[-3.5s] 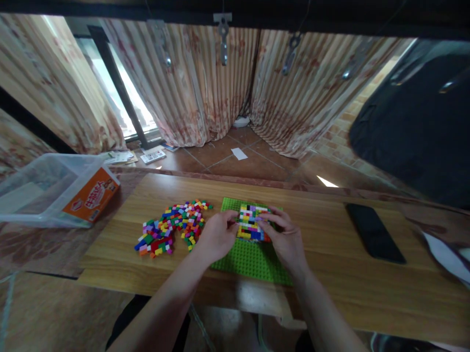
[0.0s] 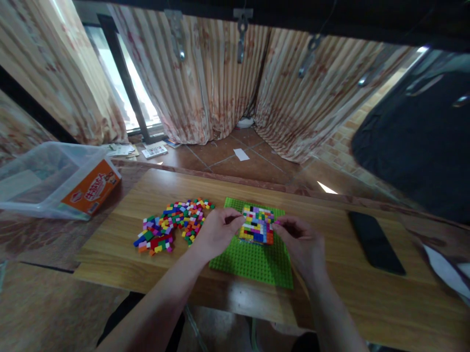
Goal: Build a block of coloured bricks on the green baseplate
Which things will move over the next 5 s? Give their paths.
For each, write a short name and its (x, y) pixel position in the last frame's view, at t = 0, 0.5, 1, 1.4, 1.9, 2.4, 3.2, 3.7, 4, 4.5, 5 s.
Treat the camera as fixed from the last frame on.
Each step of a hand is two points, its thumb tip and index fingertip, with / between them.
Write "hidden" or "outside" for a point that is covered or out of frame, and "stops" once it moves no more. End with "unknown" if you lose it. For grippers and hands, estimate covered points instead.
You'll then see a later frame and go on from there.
magenta brick: (272, 226) (266, 221) (264, 222) (266, 222) (263, 221) (268, 224) (268, 224) (268, 224) hidden hidden hidden
pink-purple brick: hidden hidden hidden hidden hidden (245, 214) (251, 226) (274, 221) (266, 219) stops
left hand: (245, 219)/(246, 226) (246, 223)/(247, 232) (246, 225)/(247, 229) (246, 226)/(246, 230) (245, 225)/(246, 229) (244, 220)/(247, 215) (251, 227)/(249, 209) (245, 221)/(246, 210) (241, 219)/(245, 211) (239, 222)/(242, 212) (241, 227)/(246, 227)
right hand: (274, 223)/(276, 222) (265, 223)/(264, 221) (266, 224)/(264, 222) (264, 220)/(269, 220) (263, 218)/(269, 218) (271, 216)/(271, 217) (252, 226)/(246, 223) (274, 221)/(273, 220) (267, 221)/(266, 220) (264, 221)/(270, 218) (264, 220)/(269, 218)

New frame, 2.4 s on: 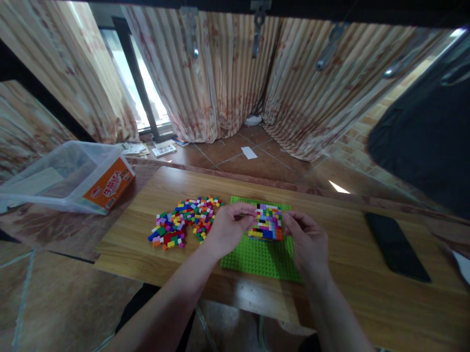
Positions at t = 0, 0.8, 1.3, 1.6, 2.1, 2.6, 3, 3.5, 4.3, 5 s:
pink-purple brick: (256, 212) (262, 224) (285, 221) (276, 218) (277, 220) (275, 221) (286, 226) stops
red brick: hidden hidden hidden hidden hidden hidden hidden hidden (206, 226) (301, 214)
left hand: (255, 219)/(258, 213) (262, 225)/(260, 208) (255, 219)/(257, 208) (252, 217)/(255, 209) (249, 220)/(252, 211) (251, 226)/(256, 225) (263, 229)/(264, 225) (209, 189)/(213, 183) (203, 188)/(204, 182) (228, 202)/(233, 200)
right hand: (283, 215)/(282, 216) (264, 225)/(257, 222) (286, 221)/(284, 219) (278, 220)/(277, 219) (276, 220)/(281, 217) (275, 219)/(280, 217) (294, 211)/(297, 211) (224, 239)/(217, 235) (209, 227)/(206, 227) (298, 217)/(299, 213)

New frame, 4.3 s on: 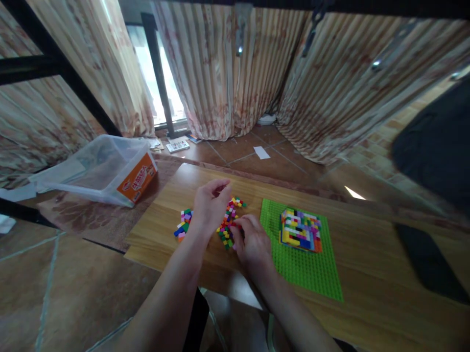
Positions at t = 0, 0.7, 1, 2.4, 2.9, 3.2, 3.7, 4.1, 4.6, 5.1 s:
red brick: (231, 225) (333, 221) (328, 235) (319, 233) (318, 232) (320, 231) (317, 232) (317, 232) (317, 232) hidden
orange brick: hidden hidden hidden hidden hidden hidden hidden hidden (241, 240) (277, 225)
left hand: (233, 188)/(232, 181) (256, 203)/(260, 201) (261, 208)/(266, 208) (285, 228)/(285, 228) (289, 232)/(289, 231) (289, 232)/(288, 228) (259, 201)/(263, 198) (240, 189)/(242, 183) (240, 192)/(243, 189) (250, 201)/(256, 200)
right hand: (235, 226)/(231, 226) (331, 224)/(329, 219) (327, 233)/(321, 228) (320, 232)/(316, 231) (318, 232)/(316, 231) (322, 231)/(320, 228) (338, 223)/(335, 222) (253, 249)/(242, 248) (242, 241)/(236, 245) (284, 229)/(278, 226)

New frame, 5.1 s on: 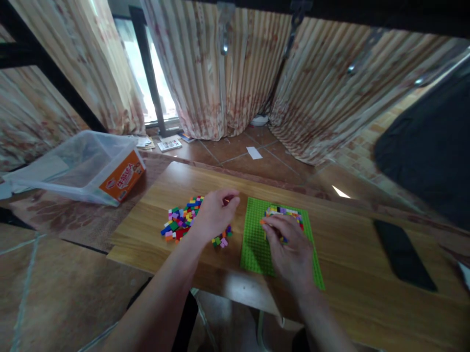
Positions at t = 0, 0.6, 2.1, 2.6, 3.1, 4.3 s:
orange brick: (262, 222) (297, 225) (298, 224) (297, 223) (297, 223) hidden
dark purple brick: hidden hidden hidden hidden (231, 225) (291, 218)
left hand: (237, 199)/(243, 199) (252, 208)/(256, 215) (254, 213)/(258, 216) (225, 216)/(236, 217) (227, 226)/(233, 232) (295, 224)/(292, 221)
right hand: (269, 226)/(263, 223) (301, 227)/(298, 227) (300, 227)/(303, 225) (299, 222)/(302, 220) (299, 222)/(301, 220) (303, 222)/(300, 219)

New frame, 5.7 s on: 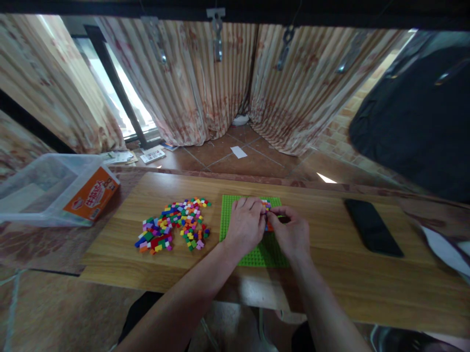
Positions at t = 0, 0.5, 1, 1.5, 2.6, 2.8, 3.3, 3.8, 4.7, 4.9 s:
left hand: (264, 215)/(265, 215) (257, 213)/(263, 212) (203, 204)/(213, 197) (209, 203)/(213, 204) (260, 220)/(265, 219) (261, 219)/(265, 215) (258, 219)/(263, 211) (258, 217)/(262, 211) (209, 198)/(216, 191) (197, 200)/(203, 192)
right hand: (269, 211)/(268, 212) (276, 208)/(272, 209) (261, 211)/(261, 200) (261, 214)/(261, 204) (275, 205)/(269, 202) (274, 206)/(269, 202) (266, 214)/(265, 201) (267, 214)/(262, 203) (273, 212)/(273, 199) (267, 213)/(266, 198)

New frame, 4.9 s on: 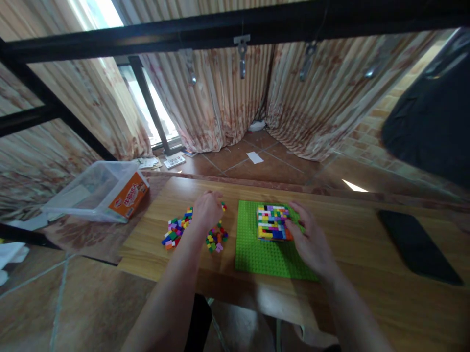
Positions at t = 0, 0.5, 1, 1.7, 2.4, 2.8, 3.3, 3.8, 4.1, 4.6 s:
light blue brick: hidden hidden (230, 198) (264, 218) (274, 223) (274, 221) hidden hidden hidden (275, 223)
left hand: (217, 204)/(223, 197) (220, 207)/(224, 205) (231, 203)/(236, 202) (265, 219)/(272, 219) (274, 225)/(280, 223) (273, 225)/(279, 221) (274, 224)/(278, 226) (276, 229)/(279, 231) (272, 223)/(275, 223) (183, 207)/(189, 202)
right hand: (288, 220)/(286, 204) (283, 219)/(281, 210) (287, 216)/(284, 210) (292, 214)/(285, 210) (291, 215)/(283, 212) (283, 221)/(281, 210) (282, 223)/(279, 211) (281, 224)/(279, 215) stops

